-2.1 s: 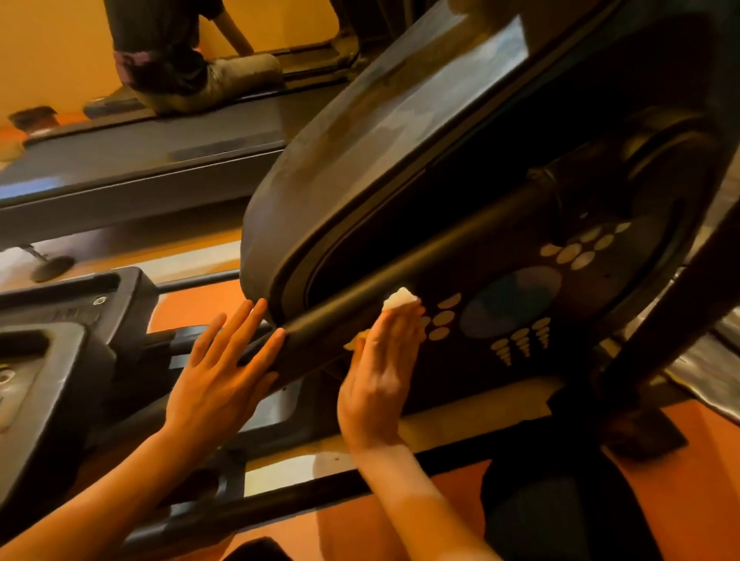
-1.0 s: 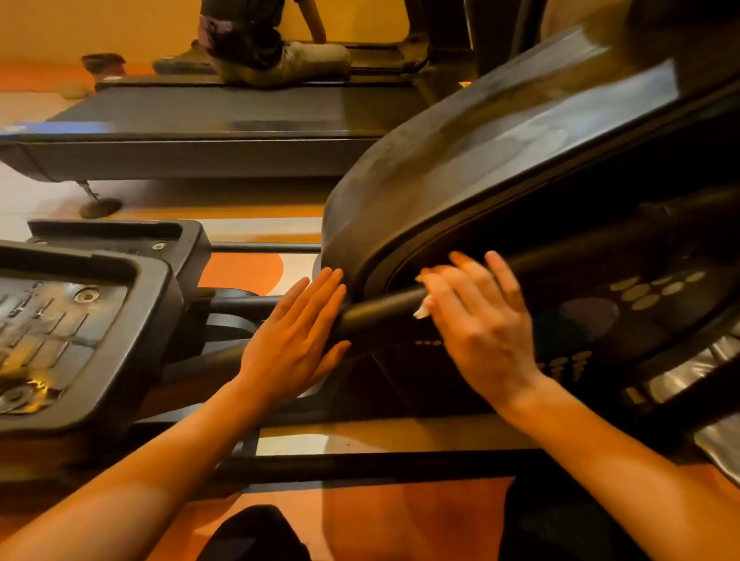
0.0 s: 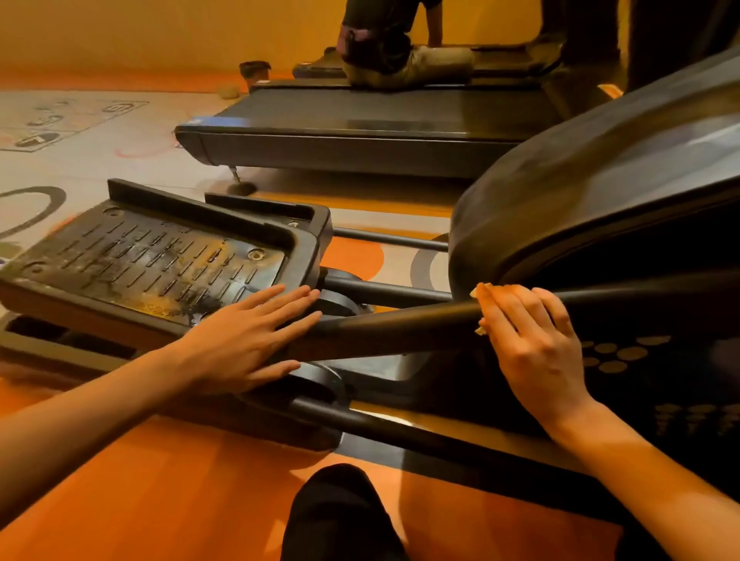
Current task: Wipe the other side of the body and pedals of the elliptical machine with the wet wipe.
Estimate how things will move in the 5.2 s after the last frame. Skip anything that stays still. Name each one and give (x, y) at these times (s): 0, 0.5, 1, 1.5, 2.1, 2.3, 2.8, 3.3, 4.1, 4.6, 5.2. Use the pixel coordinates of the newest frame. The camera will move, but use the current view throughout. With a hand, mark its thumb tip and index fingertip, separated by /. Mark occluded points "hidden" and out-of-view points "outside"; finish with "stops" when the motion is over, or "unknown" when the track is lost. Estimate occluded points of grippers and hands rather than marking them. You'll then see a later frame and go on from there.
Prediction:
crumpled white wet wipe: (480, 303) (440, 322) (402, 339) (391, 343) (350, 338) (456, 295) (355, 325) (324, 294) (264, 294) (251, 253) (279, 233)
left hand: (301, 356)/(319, 304) (307, 358)/(324, 310) (308, 358)/(320, 317) (307, 357)/(325, 312) (305, 356)/(326, 309) (304, 353)/(323, 311) (308, 349)/(319, 309) (308, 333)/(292, 293) (203, 347)/(237, 289) (193, 345)/(235, 284) (200, 343)/(236, 287)
right hand: (495, 311)/(493, 282) (338, 339)/(330, 314) (452, 336)/(416, 323) (439, 329)/(396, 323) (397, 333)/(355, 326) (507, 299)/(470, 282) (399, 330)/(366, 318) (332, 308)/(327, 288) (262, 334)/(275, 295) (246, 260)/(267, 243) (282, 243)/(293, 239)

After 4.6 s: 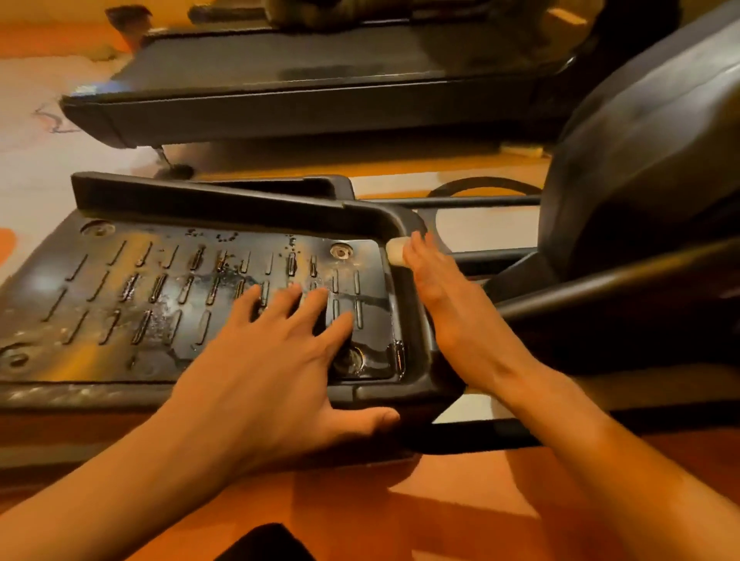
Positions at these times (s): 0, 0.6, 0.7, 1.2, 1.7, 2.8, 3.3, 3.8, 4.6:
crumpled white wet wipe: (397, 250) (386, 215) (387, 203) (439, 226) (452, 234) (355, 194) (102, 174) (215, 218) (354, 231)
left hand: (399, 413)/(357, 299) (403, 405)/(359, 303) (403, 408)/(358, 304) (384, 400)/(333, 324) (382, 402)/(350, 314) (328, 412)/(331, 308) (252, 440)/(266, 330) (248, 430)/(255, 328) (253, 421)/(256, 322)
right hand: (412, 263)/(402, 231) (407, 228)/(397, 221) (401, 212)/(384, 204) (463, 200)/(406, 217) (474, 240)/(422, 229) (372, 226)/(356, 198) (125, 206)/(111, 165) (232, 258)/(228, 209) (324, 265)/(349, 227)

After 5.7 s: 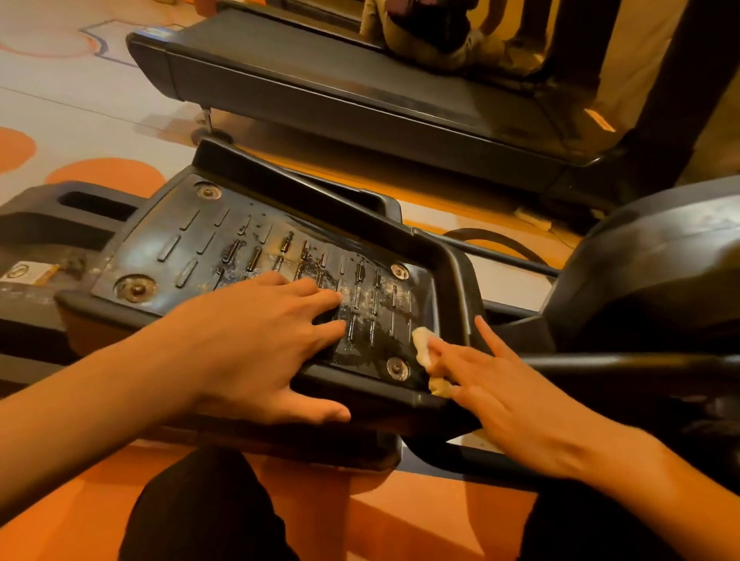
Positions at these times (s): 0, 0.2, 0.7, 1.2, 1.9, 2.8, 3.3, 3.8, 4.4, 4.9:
crumpled white wet wipe: (425, 352) (428, 351) (437, 284) (438, 282) (392, 248) (272, 196) (200, 162) (401, 245) (401, 256) (405, 274)
left hand: (346, 400)/(332, 320) (346, 401)/(329, 322) (349, 391)/(332, 313) (341, 387)/(331, 311) (341, 385)/(336, 302) (286, 403)/(304, 313) (276, 410)/(296, 311) (284, 403)/(296, 310) (285, 403)/(298, 312) (287, 402)/(302, 311)
right hand: (455, 387)/(419, 380) (469, 392)/(417, 389) (445, 337)/(411, 299) (463, 312)/(415, 294) (414, 282)/(384, 253) (312, 253)/(275, 206) (230, 219)/(200, 174) (423, 285)/(388, 245) (418, 284)/(392, 280) (411, 274)/(397, 254)

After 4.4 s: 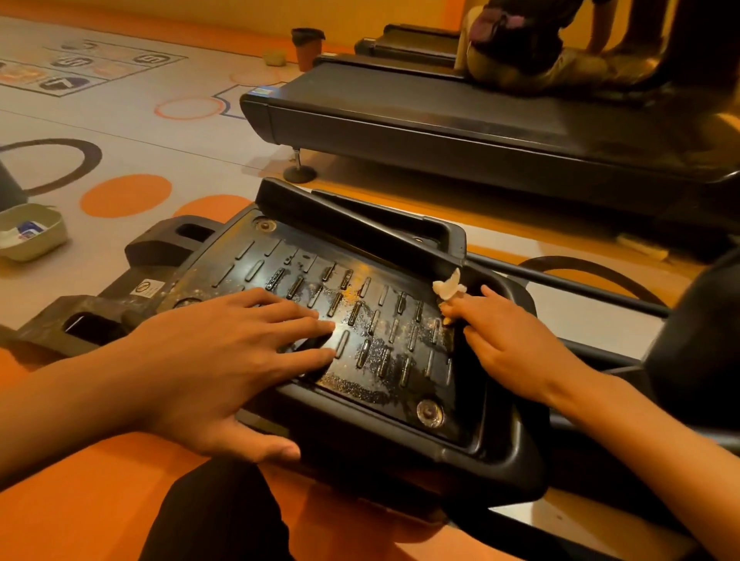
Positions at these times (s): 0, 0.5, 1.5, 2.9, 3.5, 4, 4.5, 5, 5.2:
crumpled white wet wipe: (449, 289) (453, 309) (454, 356) (436, 349) (421, 311) (417, 314) (427, 418) (353, 398) (392, 414)
left hand: (302, 436)/(330, 343) (303, 435)/(334, 342) (313, 421)/(330, 347) (317, 410)/(321, 344) (303, 440)/(330, 343) stops
right hand: (466, 321)/(438, 315) (460, 309)/(446, 287) (467, 372)/(462, 376) (445, 356)/(430, 354) (434, 315)/(421, 314) (423, 327)/(410, 319) (446, 425)/(423, 428) (369, 402)/(352, 403) (405, 416)/(391, 421)

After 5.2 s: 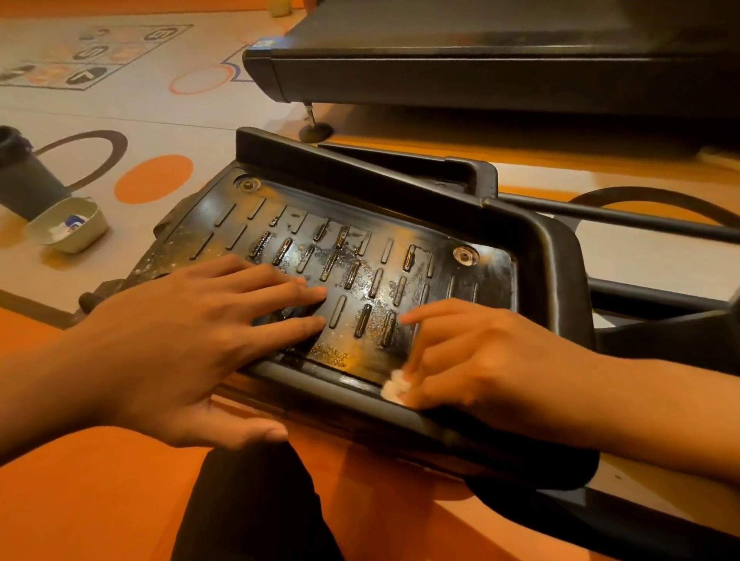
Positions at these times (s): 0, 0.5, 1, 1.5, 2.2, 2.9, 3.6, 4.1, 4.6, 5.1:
crumpled white wet wipe: (397, 387) (399, 296) (402, 261) (406, 239) (435, 403) (450, 274) (388, 227) (380, 263) (370, 290) (370, 370)
right hand: (412, 390)/(397, 394) (405, 300)/(394, 292) (420, 267)/(406, 269) (426, 243)/(420, 238) (460, 410)/(437, 415) (477, 280)/(461, 279) (401, 221)/(386, 222) (393, 257)/(381, 255) (388, 291)/(378, 288) (385, 386)/(369, 372)

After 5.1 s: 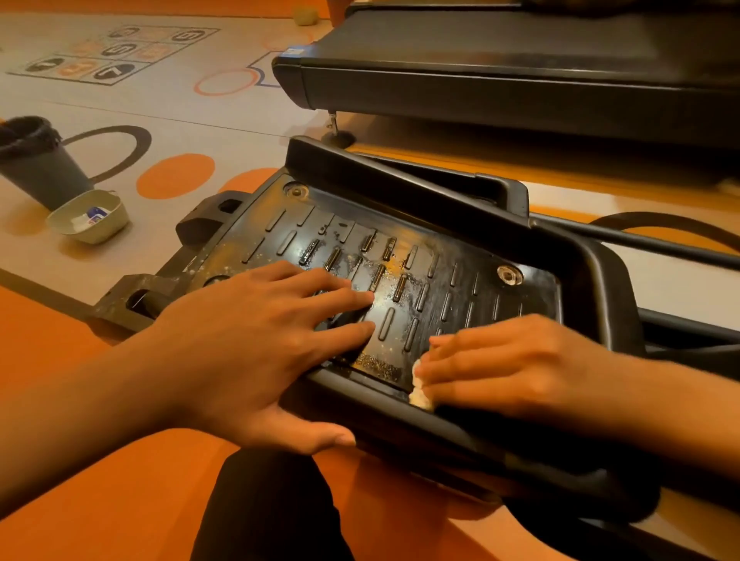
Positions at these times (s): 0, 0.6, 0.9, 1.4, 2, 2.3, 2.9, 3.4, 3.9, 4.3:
crumpled white wet wipe: (421, 386) (429, 287) (415, 345) (419, 278) (412, 246) (384, 340) (372, 379) (356, 367) (331, 356) (219, 309)
left hand: (353, 420)/(364, 317) (354, 421)/(367, 316) (354, 419)/(365, 317) (354, 419)/(363, 318) (352, 418)/(363, 316) (351, 420)/(362, 318) (354, 407)/(350, 312) (271, 484)/(293, 349) (273, 489)/(282, 358) (269, 487)/(282, 356)
right hand: (439, 404)/(418, 389) (458, 302)/(429, 286) (447, 360)/(411, 336) (446, 290)/(423, 277) (433, 250)/(413, 245) (417, 353)/(387, 339) (407, 385)/(372, 364) (374, 371)/(349, 362) (339, 358)/(326, 364) (239, 306)/(229, 322)

